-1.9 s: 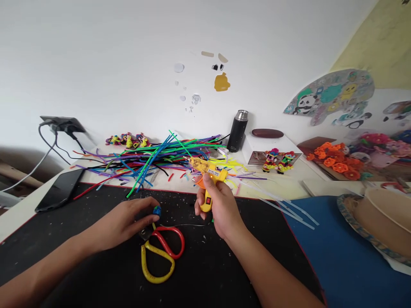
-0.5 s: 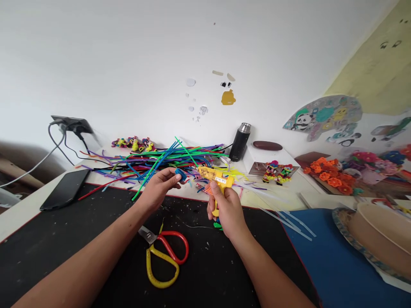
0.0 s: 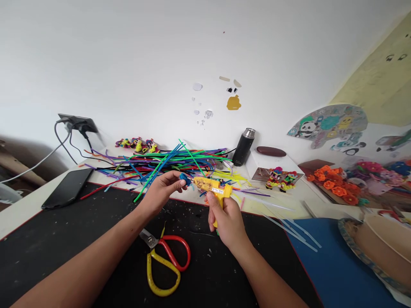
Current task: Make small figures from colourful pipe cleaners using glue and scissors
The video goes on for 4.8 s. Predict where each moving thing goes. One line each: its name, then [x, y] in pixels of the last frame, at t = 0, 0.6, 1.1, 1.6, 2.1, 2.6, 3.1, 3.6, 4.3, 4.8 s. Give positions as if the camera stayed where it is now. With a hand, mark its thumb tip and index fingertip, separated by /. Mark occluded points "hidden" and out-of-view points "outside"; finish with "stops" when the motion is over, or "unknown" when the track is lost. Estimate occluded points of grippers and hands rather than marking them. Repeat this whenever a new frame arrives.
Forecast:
right hand: [208, 192]/[208, 210] [208, 191]/[208, 212] [208, 191]/[213, 218] [208, 192]/[211, 216] stops

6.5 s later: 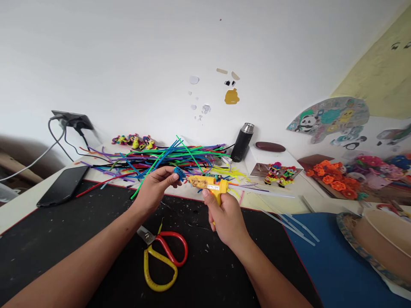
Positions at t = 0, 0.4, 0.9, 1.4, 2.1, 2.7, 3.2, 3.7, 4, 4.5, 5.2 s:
yellow hot glue gun: [211, 185] [212, 184] [211, 185] [213, 184] [214, 184] [212, 185] [200, 191] [196, 189] [194, 197] [181, 206] [178, 214]
blue and green pipe cleaner figure: [180, 174] [179, 174] [178, 173] [178, 174] [179, 174] [177, 173] [167, 165] [129, 148] [141, 154] [149, 158] [155, 159]
left hand: [180, 174]/[179, 177] [180, 174]/[178, 177] [179, 174]/[178, 176] [179, 174]/[178, 177] [180, 175]/[178, 178] [177, 172]/[175, 174] [169, 165]/[165, 167] [132, 147]/[130, 152] [141, 152]/[139, 156] [150, 156]/[148, 159] [156, 158]/[154, 162]
right hand: [203, 187]/[208, 210] [205, 187]/[211, 209] [204, 188]/[209, 210] [205, 187]/[211, 208] [206, 186]/[214, 210] [204, 187]/[209, 208] [194, 195]/[203, 210] [195, 195]/[202, 210] [190, 203]/[189, 200] [181, 215]/[183, 201] [195, 200]/[193, 199]

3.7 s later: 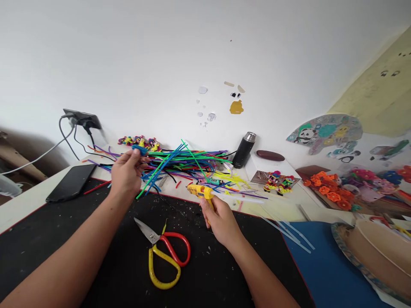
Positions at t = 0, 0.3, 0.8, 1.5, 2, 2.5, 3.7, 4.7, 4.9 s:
yellow hot glue gun: [202, 192] [199, 200] [185, 208] [182, 216] stops
blue and green pipe cleaner figure: [139, 151] [150, 156] [157, 161] [163, 161] [175, 168] [179, 172] [191, 184] [194, 187] [195, 187]
small blue pipe cleaner piece: hidden hidden hidden hidden [220, 225] [219, 226] [197, 185] hidden hidden
left hand: [143, 150]/[140, 154] [151, 154]/[147, 158] [159, 159]/[155, 162] [165, 161]/[161, 165] [176, 169]/[172, 171] [181, 173]/[178, 175] [193, 186]/[191, 187] [197, 189]/[193, 191] [197, 190]/[193, 192]
right hand: [200, 198]/[205, 213] [194, 205]/[193, 202] [184, 217]/[186, 204] [198, 203]/[196, 202] [220, 216]/[218, 218] [224, 227]/[222, 229] [198, 185]/[200, 189] [198, 189]/[200, 192] [199, 188]/[200, 193]

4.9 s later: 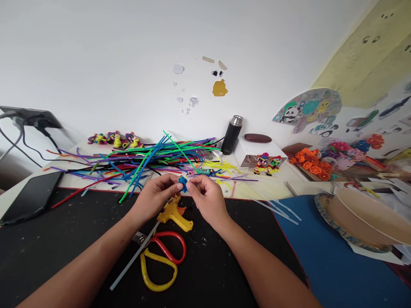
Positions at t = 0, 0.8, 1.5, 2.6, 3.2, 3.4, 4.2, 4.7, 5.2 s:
left hand: [185, 185]/[182, 187] [188, 187]/[181, 189] [184, 182]/[180, 185] [184, 185]/[186, 175] [185, 188]/[186, 180] [184, 186]/[185, 180] [187, 189]/[184, 186] stops
right hand: [187, 183]/[189, 187] [187, 183]/[191, 188] [194, 179]/[194, 183] [187, 188]/[184, 181] [183, 192]/[181, 180] [182, 192]/[183, 179] [183, 193]/[182, 190] stops

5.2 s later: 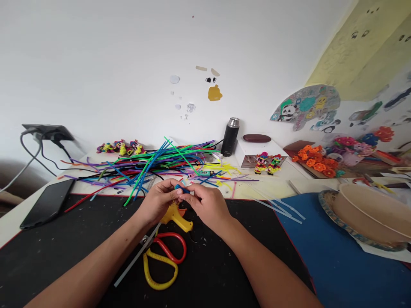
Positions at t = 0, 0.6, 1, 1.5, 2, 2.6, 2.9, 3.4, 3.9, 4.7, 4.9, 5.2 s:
left hand: [184, 191]/[183, 188] [185, 190]/[184, 187] [182, 187]/[181, 187] [183, 189]/[184, 187] [181, 186]/[184, 189] [182, 194]/[186, 193] [183, 194]/[186, 194] [186, 191]/[183, 184] [191, 198]/[186, 189] stops
right hand: [180, 195]/[182, 192] [182, 195]/[183, 193] [182, 195]/[185, 193] [182, 196]/[186, 192] [178, 203]/[179, 181] [181, 202]/[181, 183] [181, 202]/[180, 186] [187, 186]/[187, 181] [188, 185]/[190, 188] stops

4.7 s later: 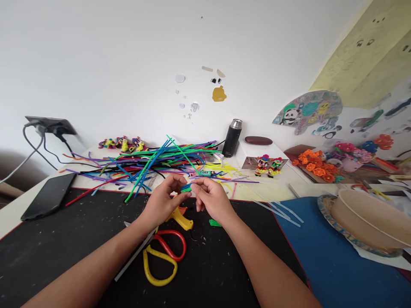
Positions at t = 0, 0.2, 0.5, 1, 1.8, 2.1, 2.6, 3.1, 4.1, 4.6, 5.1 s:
blue and green pipe cleaner figure: [186, 188] [187, 189] [187, 190] [187, 191] [191, 193] [190, 190] [181, 183] [178, 185] [185, 187] stops
left hand: [191, 193]/[184, 184] [192, 194]/[185, 186] [193, 195]/[188, 183] [193, 195]/[189, 188] [194, 194]/[192, 187] [189, 192]/[190, 182] [179, 180]/[183, 178] [175, 181]/[178, 179] [183, 187]/[186, 181] [181, 185]/[184, 181] [185, 187]/[186, 182]
right hand: [190, 184]/[191, 187] [190, 184]/[192, 189] [191, 183]/[193, 188] [189, 185]/[193, 190] [190, 185]/[195, 191] [192, 180]/[195, 190] [195, 178]/[195, 189] [192, 180]/[192, 190] [182, 192]/[188, 192] [189, 185]/[189, 190] [186, 190]/[189, 193]

